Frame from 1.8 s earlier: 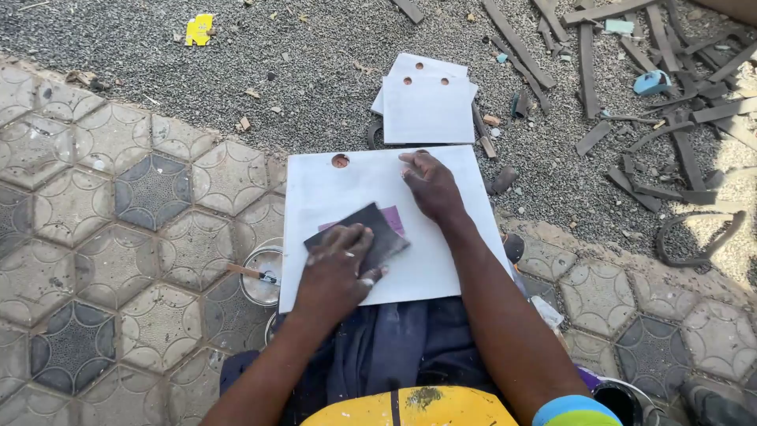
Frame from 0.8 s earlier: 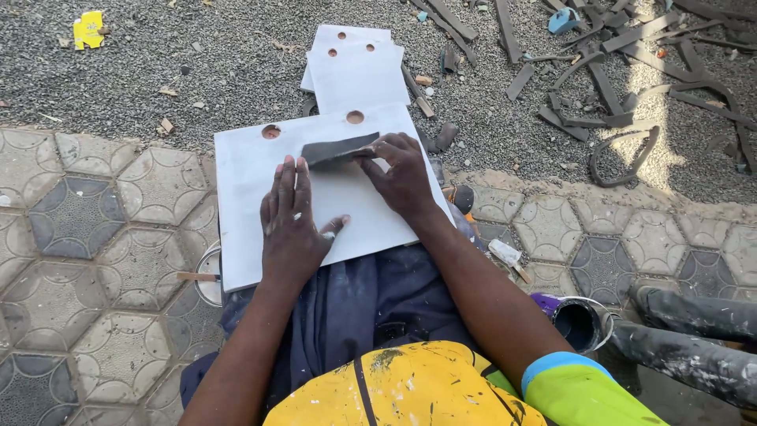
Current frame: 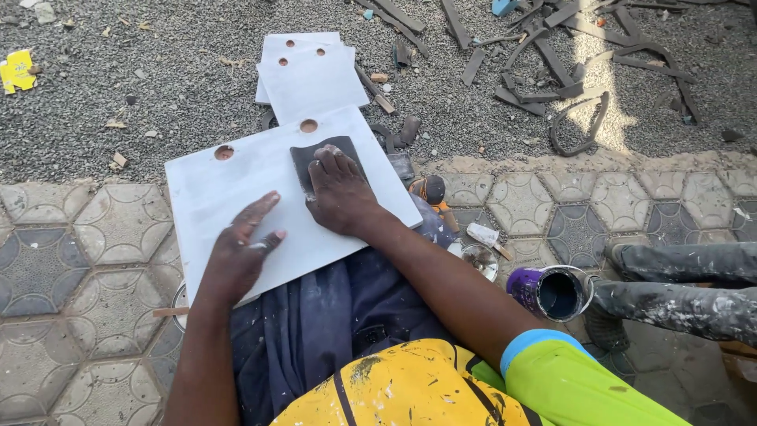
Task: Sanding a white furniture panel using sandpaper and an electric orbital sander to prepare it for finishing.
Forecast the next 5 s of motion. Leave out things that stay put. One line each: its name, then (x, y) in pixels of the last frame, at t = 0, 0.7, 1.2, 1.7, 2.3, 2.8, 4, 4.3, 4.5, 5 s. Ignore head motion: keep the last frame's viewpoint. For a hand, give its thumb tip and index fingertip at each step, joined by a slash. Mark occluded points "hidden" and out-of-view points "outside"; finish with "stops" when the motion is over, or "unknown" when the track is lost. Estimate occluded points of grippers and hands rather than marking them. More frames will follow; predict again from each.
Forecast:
large white furniture panel: (287, 204) (319, 193) (305, 199) (295, 200) (293, 197) (296, 197) (305, 198) (297, 206) (314, 198) (313, 206)
black and purple sandpaper sheets: (330, 169) (355, 187) (360, 197) (341, 196) (368, 172) (355, 220) (391, 136) (379, 120) (262, 179) (369, 120)
left hand: (286, 233)/(278, 198) (239, 170)/(239, 171) (241, 175)/(233, 178) (268, 198)/(243, 183) (258, 192)/(248, 183) (257, 194)/(222, 181) (234, 179)/(199, 176) (214, 182)/(173, 179) (225, 177)/(171, 165) (257, 198)/(213, 189)
right hand: (310, 196)/(314, 173) (306, 195)/(327, 159) (363, 179)/(377, 147) (350, 190)/(386, 176) (383, 204)/(396, 198) (377, 253)/(335, 217) (351, 153)/(368, 139) (353, 139)/(355, 129) (242, 210)/(241, 190) (348, 133)/(369, 104)

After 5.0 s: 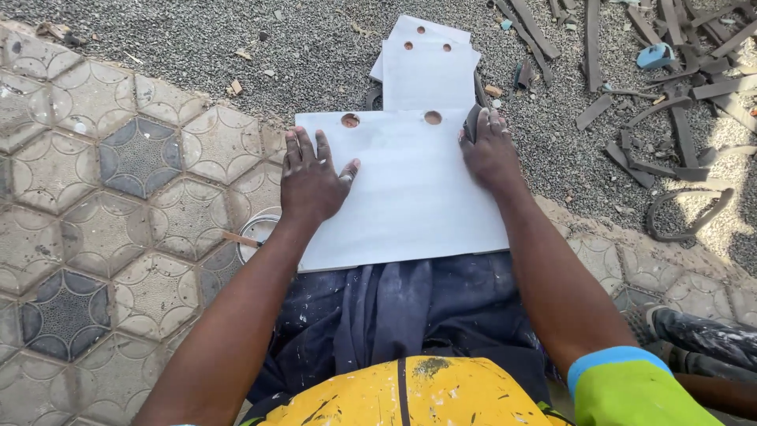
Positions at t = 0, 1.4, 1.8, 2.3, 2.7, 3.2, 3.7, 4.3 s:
large white furniture panel: (400, 187) (398, 183) (392, 176) (377, 170) (371, 176) (379, 168) stops
black and purple sandpaper sheets: (480, 128) (518, 150) (447, 152) (434, 189) (435, 187) (386, 193) stops
left hand: (357, 160)/(318, 137) (384, 203)/(381, 167) (414, 249)/(420, 211) (385, 233)/(408, 205) (320, 250)/(325, 215) (345, 234)/(336, 197) (350, 232)/(348, 193) (343, 230)/(354, 191)
right hand: (458, 132)/(485, 112) (501, 153)/(489, 139) (446, 175)/(421, 140) (430, 216)/(413, 184) (427, 214)/(413, 183) (377, 222)/(360, 189) (373, 229)/(361, 192) (369, 240)/(363, 195)

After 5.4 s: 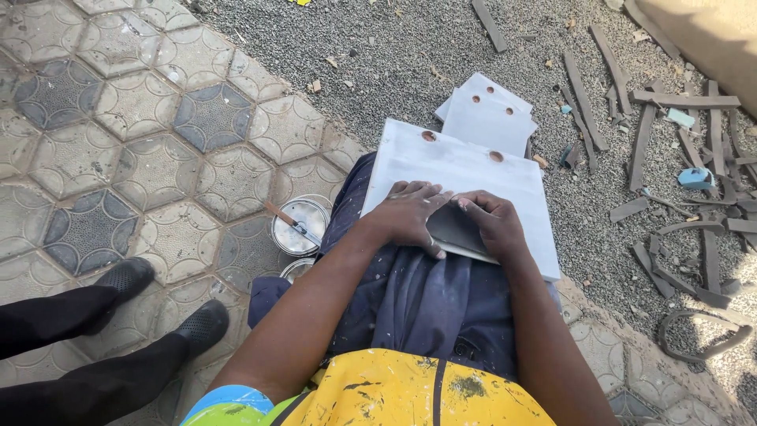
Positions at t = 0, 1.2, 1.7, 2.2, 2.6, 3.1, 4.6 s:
black and purple sandpaper sheets: (457, 226) (460, 212) stops
left hand: (442, 257)/(448, 196) (449, 218)/(453, 205) stops
right hand: (462, 206)/(456, 209) (480, 199)/(484, 218) (477, 199)/(485, 222) (476, 199)/(485, 223) (475, 200)/(483, 224) (475, 203)/(483, 223) (452, 225)/(459, 213)

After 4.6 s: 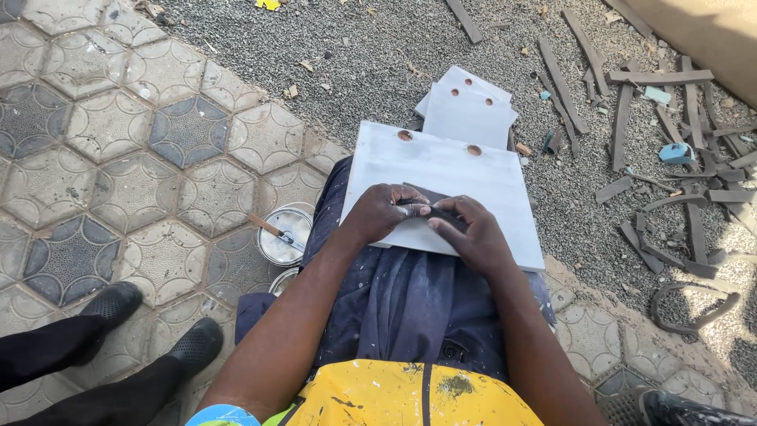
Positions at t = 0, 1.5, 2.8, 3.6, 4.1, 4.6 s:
large white furniture panel: (439, 193) (533, 121) (466, 211) (453, 219) stops
black and purple sandpaper sheets: (435, 207) (581, 195) (605, 202) (503, 213) (470, 221) (467, 216)
left hand: (426, 213)/(425, 206) (536, 193)/(543, 151) (487, 284)/(484, 255) (460, 215)/(443, 197) (442, 206)/(443, 193) (443, 206)/(441, 192)
right hand: (432, 223)/(438, 210) (541, 193)/(544, 197) (603, 213)/(608, 192) (479, 186)/(491, 178) (442, 203)/(451, 186) (441, 201)/(450, 182)

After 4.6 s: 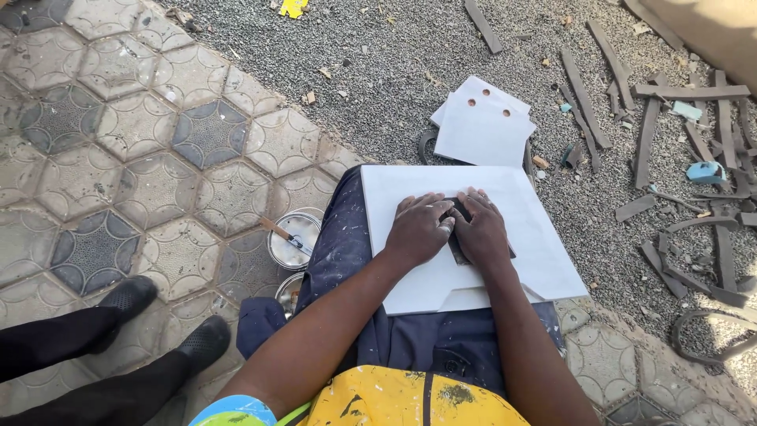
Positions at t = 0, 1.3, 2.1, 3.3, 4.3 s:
large white furniture panel: (466, 237) (466, 237) (466, 237) (466, 237) (448, 234)
left hand: (452, 220)/(451, 205) (449, 219)/(446, 207) (446, 219)/(444, 208) (446, 220)/(445, 207) (444, 223)/(434, 200)
right hand: (451, 213)/(460, 195) (447, 213)/(455, 197) (447, 213)/(452, 196) (448, 212)/(453, 196) (521, 227)/(537, 218)

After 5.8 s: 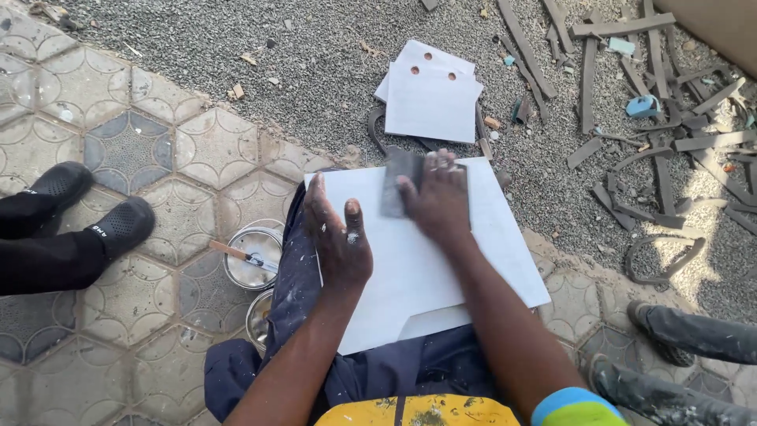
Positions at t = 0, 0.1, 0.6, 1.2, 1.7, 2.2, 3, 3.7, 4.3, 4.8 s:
large white furniture panel: (423, 248) (423, 250) (415, 253) (415, 253) (415, 253) (415, 253) (415, 253) (415, 253) (415, 253) (405, 262)
black and purple sandpaper sheets: (423, 189) (388, 203) (397, 210) (400, 218) (402, 216) (406, 212) (402, 222) (398, 225) (419, 196) (457, 173)
left hand: (349, 205)/(321, 175) (359, 199)/(328, 176) (369, 202)/(368, 188) (379, 206)/(358, 173) (397, 207)/(351, 167) (383, 197)/(372, 206) (398, 212)/(384, 200) (368, 206)/(359, 182) (364, 203)/(358, 189) (365, 237)/(331, 211)
right hand: (399, 178)/(430, 157) (360, 199)/(386, 172) (384, 190)/(394, 199) (416, 196)/(415, 173) (437, 189)/(428, 182) (448, 184)/(437, 181) (439, 194)/(416, 192) (408, 216)/(413, 216) (428, 187)/(428, 217) (431, 178)/(432, 150)

